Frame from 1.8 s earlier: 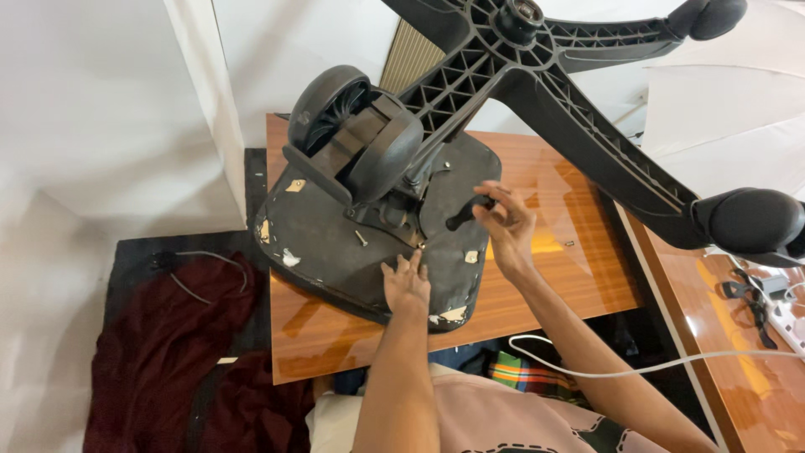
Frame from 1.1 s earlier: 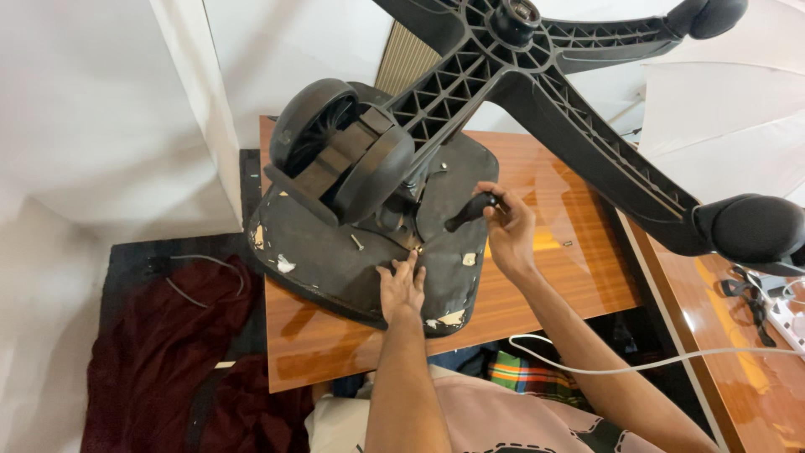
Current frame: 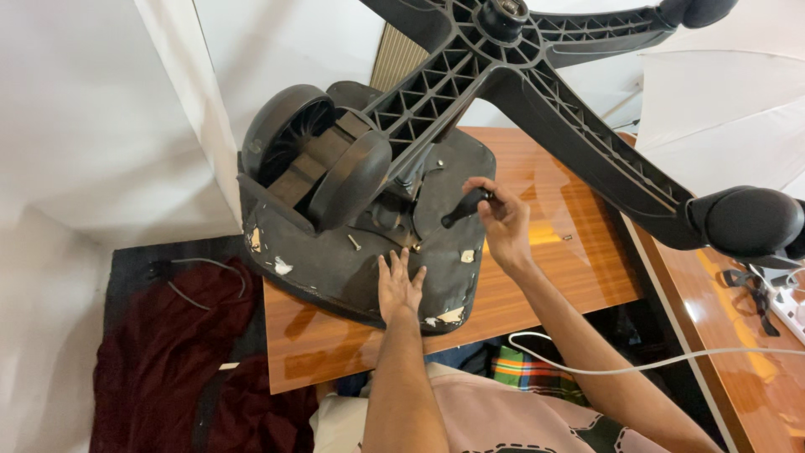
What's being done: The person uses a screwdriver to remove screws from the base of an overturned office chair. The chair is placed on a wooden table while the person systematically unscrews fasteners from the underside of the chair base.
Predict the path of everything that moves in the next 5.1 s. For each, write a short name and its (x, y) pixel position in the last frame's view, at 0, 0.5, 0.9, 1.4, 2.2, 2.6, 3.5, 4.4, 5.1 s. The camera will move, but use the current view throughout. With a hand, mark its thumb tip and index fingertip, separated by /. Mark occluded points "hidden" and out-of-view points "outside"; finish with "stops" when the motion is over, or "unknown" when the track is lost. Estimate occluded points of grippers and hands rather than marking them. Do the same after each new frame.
left hand: (403, 297)/(422, 264) (401, 305)/(423, 263) (399, 304)/(420, 263) (397, 302)/(416, 260) (395, 303)/(415, 262) (392, 312)/(415, 263) (393, 300)/(414, 260) (403, 290)/(415, 261) (402, 288)/(416, 260)
right hand: (480, 203)/(471, 183) (476, 202)/(465, 184) (478, 201)/(464, 185) (478, 201)/(465, 185) (473, 206)/(467, 187) (467, 204)/(462, 186) (473, 199)/(468, 184) (475, 214)/(467, 189) (460, 216)/(458, 202)

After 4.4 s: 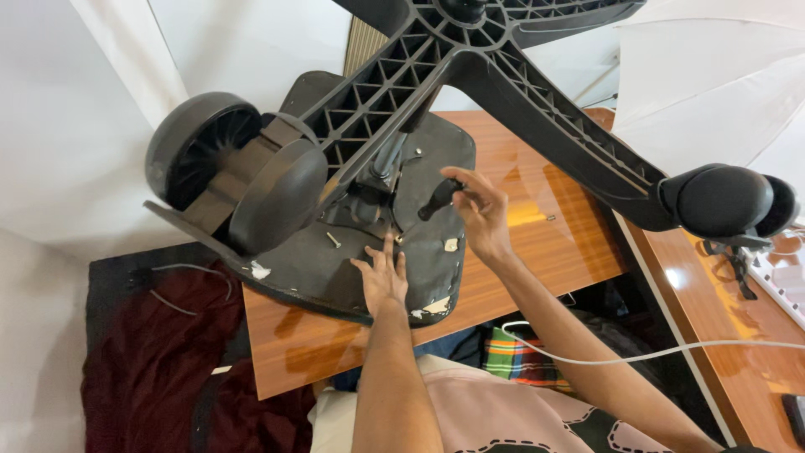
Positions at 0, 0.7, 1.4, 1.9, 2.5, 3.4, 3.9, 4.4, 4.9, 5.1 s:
right hand: (456, 201)/(446, 176) (440, 204)/(436, 190) (456, 208)/(451, 178) (457, 217)/(445, 193) (463, 216)/(443, 184) (440, 203)/(435, 188) (446, 201)/(436, 180) (451, 201)/(433, 181) (452, 199)/(437, 181) (442, 195)/(440, 180)

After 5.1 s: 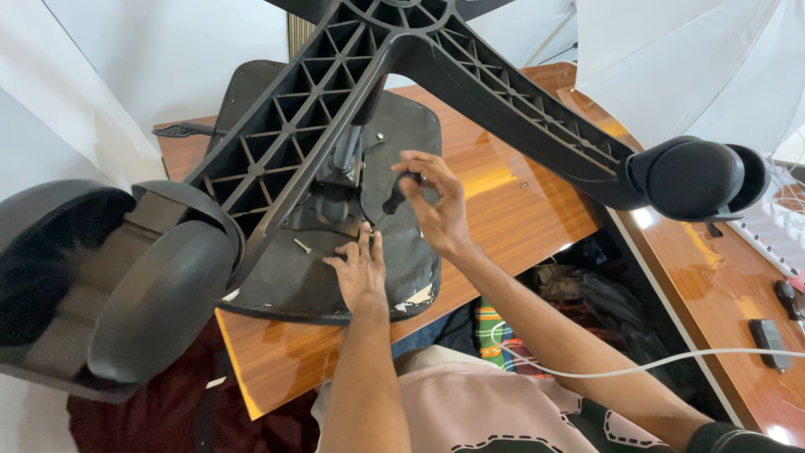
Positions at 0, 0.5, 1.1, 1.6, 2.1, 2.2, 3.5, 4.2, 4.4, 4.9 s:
black-handled screwdriver: (394, 200) (396, 198) (400, 191) (407, 187) (405, 191) (406, 191) (403, 199) (412, 198) stops
right hand: (403, 182)/(398, 167) (417, 179)/(400, 165) (429, 179)/(406, 163) (427, 172)/(412, 153) (417, 174)/(409, 153) (428, 176)/(410, 156) (416, 183)/(403, 170) (425, 190)/(422, 172) (435, 198)/(414, 175) (427, 197)/(418, 175)

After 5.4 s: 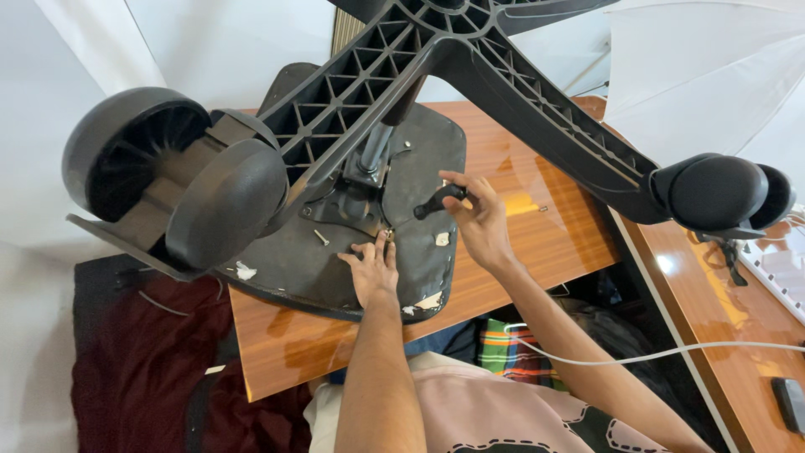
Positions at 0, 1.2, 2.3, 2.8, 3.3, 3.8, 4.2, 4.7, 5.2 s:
black-handled screwdriver: (433, 204) (459, 204) (477, 241) (475, 260) (471, 264) (469, 265) (470, 271) (479, 280) (488, 264)
black wheeled office chair: (375, 145) (375, 145) (376, 151) (371, 155) (373, 151) (372, 143) (380, 133) (386, 126) (364, 125)
left hand: (377, 281)/(390, 241) (372, 278)/(391, 228) (369, 312)/(370, 299) (370, 313)/(374, 308) (373, 328)/(379, 324) (369, 319)/(369, 315) (354, 307)/(355, 308) (341, 297)/(342, 299) (457, 206)/(452, 200)
right hand: (443, 200)/(444, 178) (473, 190)/(484, 169) (441, 231)/(461, 241) (435, 245)/(468, 229) (432, 244)/(442, 250) (431, 243)/(446, 252) (429, 248)/(438, 256) (428, 253)/(453, 266) (445, 243)/(454, 252)

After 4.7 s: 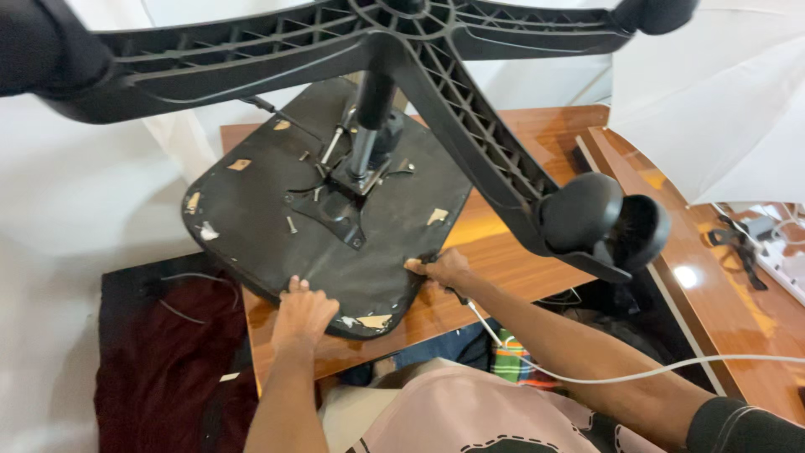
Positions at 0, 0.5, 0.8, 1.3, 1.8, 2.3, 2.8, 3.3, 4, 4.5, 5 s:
black-handled screwdriver: (460, 296) (470, 280) (470, 288) (464, 281) (461, 280) (452, 261) (433, 211) (432, 222) (441, 240) (435, 244) (432, 246)
black wheeled office chair: (365, 141) (348, 141) (348, 149) (343, 147) (342, 145) (317, 155) (334, 148) stops
left hand: (316, 309)/(318, 311) (404, 212)/(409, 209) (512, 166)/(515, 173) (348, 165)/(350, 176) (229, 128)/(258, 154) (162, 118)/(241, 134) (377, 290)/(365, 263) (378, 286)/(390, 265) (385, 290)/(400, 271) (383, 290)/(395, 265) (381, 293)/(394, 265)
right hand: (409, 267)/(435, 281) (427, 257)/(437, 267) (422, 252)/(433, 261) (417, 258)/(431, 267) (417, 258)/(434, 266) (426, 236)/(426, 237) (429, 197)/(435, 190) (430, 216)/(439, 208) (443, 235)/(451, 227) (435, 239)/(446, 228) (433, 240)/(445, 233)

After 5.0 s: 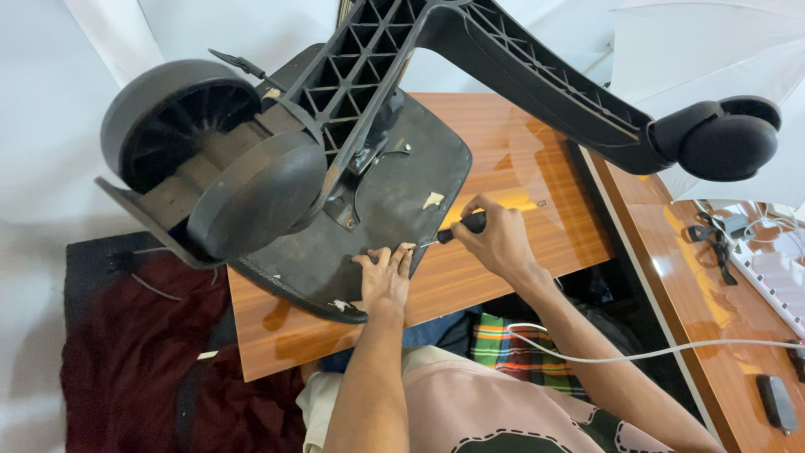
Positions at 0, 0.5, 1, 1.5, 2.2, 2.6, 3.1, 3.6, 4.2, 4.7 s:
black-handled screwdriver: (454, 232) (440, 227) (446, 226) (457, 226) (460, 230) (458, 231) (455, 228) (456, 230) (458, 227) (460, 215)
left hand: (393, 278)/(405, 249) (396, 276)/(410, 251) (397, 279)/(413, 253) (396, 279)/(412, 253) (393, 284)/(414, 258) (395, 281)/(414, 257) (392, 283)/(414, 258) (394, 282)/(415, 257) (394, 285)/(416, 258) (408, 267)/(404, 248)
right hand: (457, 226)/(468, 218) (443, 226)/(445, 216) (454, 218)/(454, 210) (475, 224)/(458, 204) (471, 209)/(489, 223) (462, 209)/(477, 210) (459, 204)/(482, 218) (464, 210)/(480, 219) (462, 227)/(468, 209) (465, 201)/(479, 189)

